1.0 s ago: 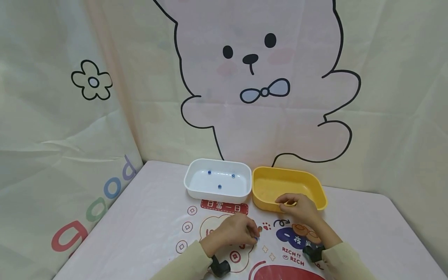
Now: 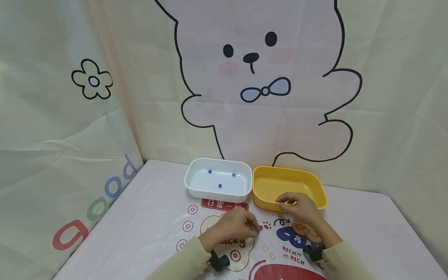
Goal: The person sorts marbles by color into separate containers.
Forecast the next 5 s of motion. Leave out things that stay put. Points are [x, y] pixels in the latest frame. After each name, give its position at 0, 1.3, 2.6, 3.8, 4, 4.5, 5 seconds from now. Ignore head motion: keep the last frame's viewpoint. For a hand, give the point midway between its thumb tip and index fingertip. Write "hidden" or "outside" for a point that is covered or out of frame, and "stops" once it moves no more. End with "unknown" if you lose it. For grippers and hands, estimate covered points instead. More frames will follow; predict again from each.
blue glass marble: [258, 231] [242, 200] [221, 179] [218, 182] [217, 182] hidden hidden
left hand: [261, 236] [247, 203] [224, 181] stops

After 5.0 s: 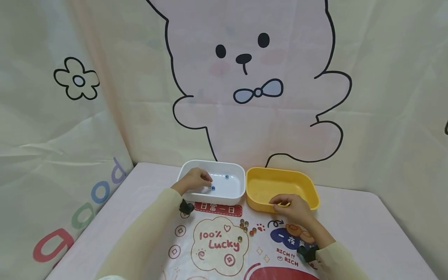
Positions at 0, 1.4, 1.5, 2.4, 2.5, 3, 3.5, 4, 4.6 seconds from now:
left hand: [214, 184] [222, 198] stops
right hand: [275, 207] [276, 206] [277, 205] [265, 218] [263, 222] [257, 231] [257, 233] [257, 232] [258, 225]

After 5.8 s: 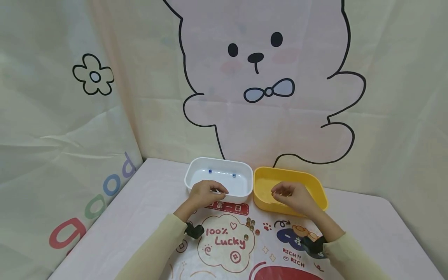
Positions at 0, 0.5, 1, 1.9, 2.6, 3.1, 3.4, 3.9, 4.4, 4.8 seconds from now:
right hand: [277, 197] [278, 194] [278, 193] [277, 193] [279, 189] [284, 190] [282, 196] [269, 212] [262, 225] [259, 232]

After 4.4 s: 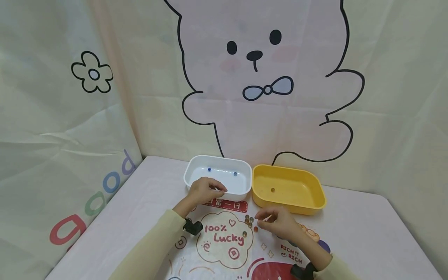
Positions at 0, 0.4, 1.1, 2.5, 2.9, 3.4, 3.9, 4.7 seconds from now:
amber glass marble: [255, 229] [255, 229] [254, 227] [260, 218] [267, 209] [274, 198] [281, 188] [283, 183]
right hand: [260, 222] [257, 228] [257, 232] [262, 221] [269, 211] [277, 200] [284, 189] [286, 184]

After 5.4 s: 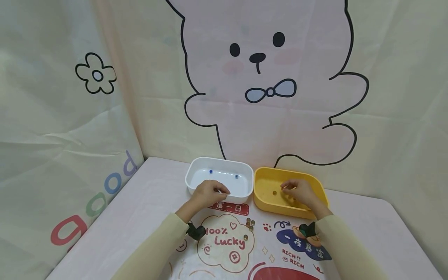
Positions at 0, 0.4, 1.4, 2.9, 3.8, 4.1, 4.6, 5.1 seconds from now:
right hand: [286, 190] [284, 194] [285, 193] [270, 215] [252, 235] [251, 237] [248, 239] [248, 241]

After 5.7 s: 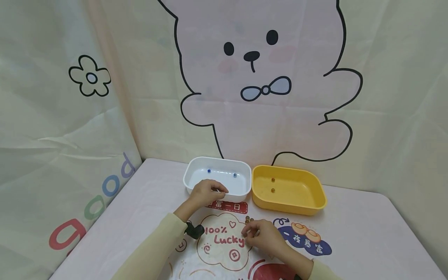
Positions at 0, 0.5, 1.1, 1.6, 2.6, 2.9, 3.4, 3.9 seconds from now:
greenish amber glass marble: [244, 235] [245, 235] [244, 236] [246, 232] [255, 215] [258, 206] [267, 192] [276, 182]
right hand: [247, 241] [247, 241] [247, 242] [248, 236] [257, 219] [261, 209] [270, 196] [279, 185]

